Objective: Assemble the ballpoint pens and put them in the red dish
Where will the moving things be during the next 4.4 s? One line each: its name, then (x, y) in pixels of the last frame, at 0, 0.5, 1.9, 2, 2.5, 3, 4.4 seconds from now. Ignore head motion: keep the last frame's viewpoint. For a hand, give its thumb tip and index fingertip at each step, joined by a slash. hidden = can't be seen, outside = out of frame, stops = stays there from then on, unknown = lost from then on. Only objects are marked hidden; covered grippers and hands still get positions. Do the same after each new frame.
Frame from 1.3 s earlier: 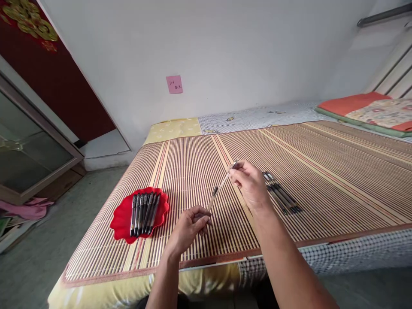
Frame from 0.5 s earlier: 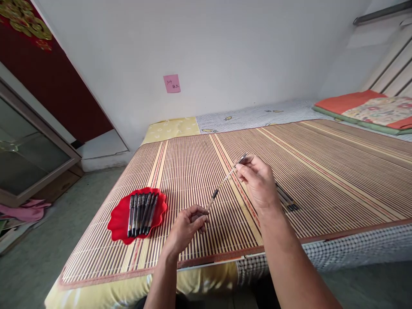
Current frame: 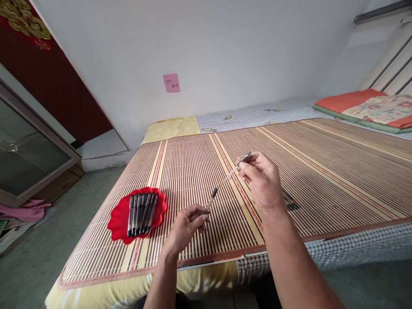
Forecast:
right hand: (239, 164)/(241, 161) (235, 166)/(236, 163) (215, 179)/(213, 182) (214, 182)/(213, 183) (212, 180)/(215, 185) (209, 181)/(214, 186) (207, 182)/(207, 186)

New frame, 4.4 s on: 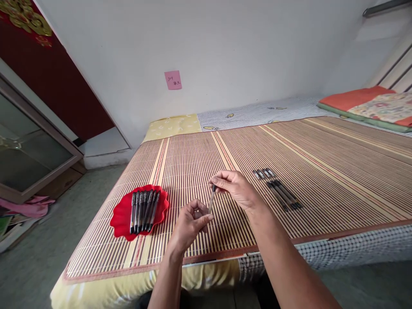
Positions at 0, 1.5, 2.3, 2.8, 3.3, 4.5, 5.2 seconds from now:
clear pen barrel with black grip: (211, 202) (208, 193) (214, 199) (215, 200) (212, 199) (142, 207) (141, 209)
clear and black pen cap: (256, 174) (247, 180) (228, 169) (229, 167) (219, 178) (142, 195) hidden
left hand: (217, 215)/(205, 214) (214, 208)/(209, 205) (215, 213)/(213, 209) (217, 214)/(215, 210) (215, 212)/(213, 208) (145, 219)/(142, 220) (145, 219)/(141, 224)
right hand: (210, 180)/(210, 184) (247, 184)/(244, 183) (230, 168)/(228, 162) (231, 166)/(230, 161) (220, 176)/(217, 172) (212, 182)/(209, 181) (210, 184)/(208, 182)

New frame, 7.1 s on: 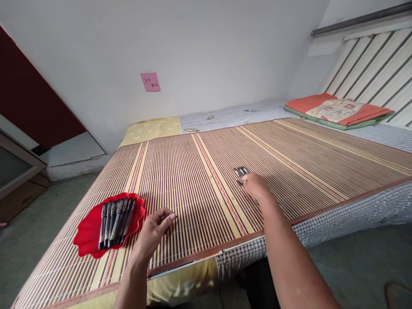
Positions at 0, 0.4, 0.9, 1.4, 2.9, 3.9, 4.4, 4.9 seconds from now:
clear pen barrel with black grip: hidden (243, 197) (236, 194) (191, 205) (175, 206) (181, 207) stops
thin pen refill: hidden hidden hidden (194, 207) (178, 203) (198, 174) (197, 179) (184, 188)
left hand: (176, 214)/(173, 222) (176, 214)/(172, 223) (177, 214)/(172, 224) (188, 214)/(190, 208) (182, 216)/(176, 223) (185, 217)/(186, 218) (185, 217)/(187, 217) (183, 214)/(190, 212)
right hand: (246, 181)/(242, 183) (244, 183)/(243, 185) (235, 189)/(233, 191) (185, 195)/(188, 194) (180, 190)/(181, 190) (213, 157)/(211, 158) (206, 162)/(205, 162) (185, 184)/(181, 184)

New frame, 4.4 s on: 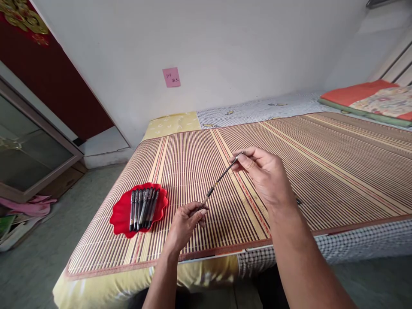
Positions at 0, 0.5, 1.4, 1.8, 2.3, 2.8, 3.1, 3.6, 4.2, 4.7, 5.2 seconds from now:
clear pen barrel with black grip: (204, 202) (204, 199) (207, 204) (205, 203) (206, 202) (206, 201) (203, 198) (201, 193) (203, 193) (208, 196) (208, 197)
thin pen refill: (225, 173) (210, 181) hidden hidden hidden hidden hidden hidden hidden hidden hidden
clear and black pen cap: hidden (263, 170) (263, 170) (263, 170) (263, 170) (263, 170) (263, 170) (256, 173) (251, 174) (226, 165) (222, 166)
left hand: (208, 210)/(208, 210) (206, 207)/(212, 205) (207, 213)/(209, 218) (210, 214)/(202, 216) (211, 215)/(202, 215) (212, 212)/(202, 212) (204, 206)/(199, 211) (204, 204)/(199, 206) (207, 202)/(204, 207) (209, 206)/(206, 212) (209, 206)/(206, 212)
right hand: (236, 155)/(234, 155) (211, 177)/(207, 177) (208, 181)/(210, 183) (208, 180)/(206, 181) (208, 178)/(211, 183) (208, 178)/(211, 183) (205, 175)/(210, 182) (262, 174)/(256, 173) (252, 178)/(251, 177) (226, 168)/(223, 158) (223, 168)/(220, 160)

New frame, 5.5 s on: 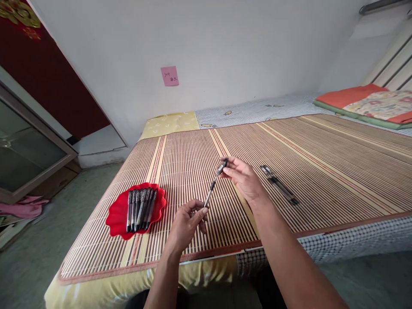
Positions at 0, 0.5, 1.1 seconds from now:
clear and black pen cap: (221, 167) (210, 180) (207, 179)
left hand: (209, 208)/(207, 213) (204, 205)/(200, 211) (202, 208)/(199, 215)
right hand: (223, 168)/(220, 159) (207, 184)/(203, 179) (205, 176)/(200, 177)

